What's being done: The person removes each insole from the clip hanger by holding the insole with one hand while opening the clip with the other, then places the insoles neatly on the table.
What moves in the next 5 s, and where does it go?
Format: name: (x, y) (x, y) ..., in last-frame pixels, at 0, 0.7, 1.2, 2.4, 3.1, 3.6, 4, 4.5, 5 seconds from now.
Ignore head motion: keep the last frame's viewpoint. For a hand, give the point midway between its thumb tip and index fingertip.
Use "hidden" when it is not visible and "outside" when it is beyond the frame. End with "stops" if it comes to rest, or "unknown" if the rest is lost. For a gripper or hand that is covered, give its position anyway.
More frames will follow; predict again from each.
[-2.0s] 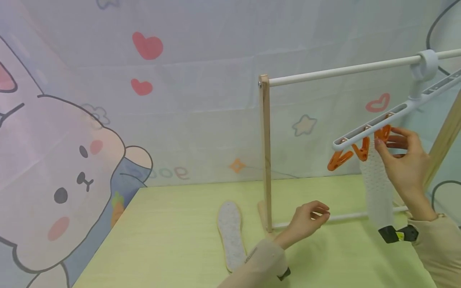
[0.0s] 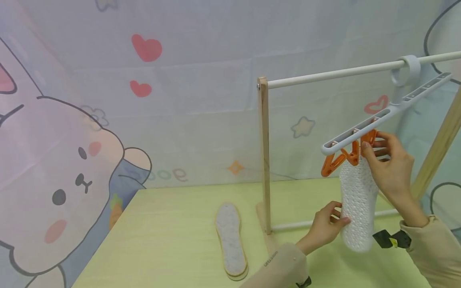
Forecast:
white textured insole: (358, 200) (355, 201) (349, 200) (342, 205) (333, 210) (325, 214) (318, 211) (310, 207) (302, 206)
left hand: (339, 210) (333, 211) (325, 213) (317, 220) (308, 221) (301, 224) (294, 222) (288, 219) (282, 218)
right hand: (358, 139) (361, 139) (363, 139) (360, 139) (358, 143) (360, 146) (362, 150) (361, 155) (362, 161)

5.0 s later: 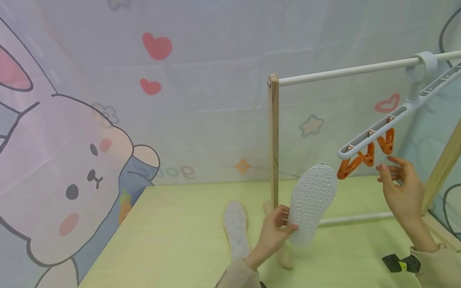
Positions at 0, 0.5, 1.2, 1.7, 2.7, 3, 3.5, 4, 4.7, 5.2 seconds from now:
white textured insole: (311, 205) (296, 202) (266, 194) (260, 197) (247, 200) (245, 202) (240, 208) (236, 214) (239, 221) (238, 223)
left hand: (290, 217) (280, 213) (257, 208) (251, 209) (241, 211) (239, 212) (235, 216) (232, 220) (234, 225) (233, 226)
right hand: (372, 160) (373, 165) (373, 168) (373, 170) (374, 171) (376, 172) stops

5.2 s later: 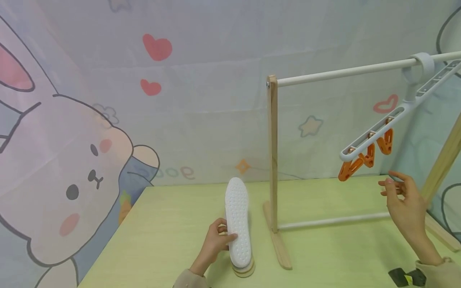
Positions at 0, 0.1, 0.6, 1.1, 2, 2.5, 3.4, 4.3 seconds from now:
white textured insole: (238, 222) (237, 223) (237, 224) (236, 225) (236, 227) (236, 228) (237, 231) (237, 234)

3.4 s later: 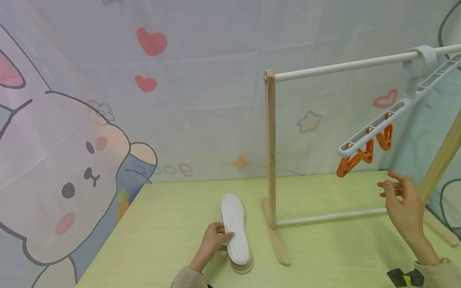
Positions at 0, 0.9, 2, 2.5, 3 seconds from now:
left hand: (230, 226) (227, 230) (226, 229) (225, 217) (223, 206)
right hand: (374, 175) (376, 177) (366, 185) (358, 188) (349, 190)

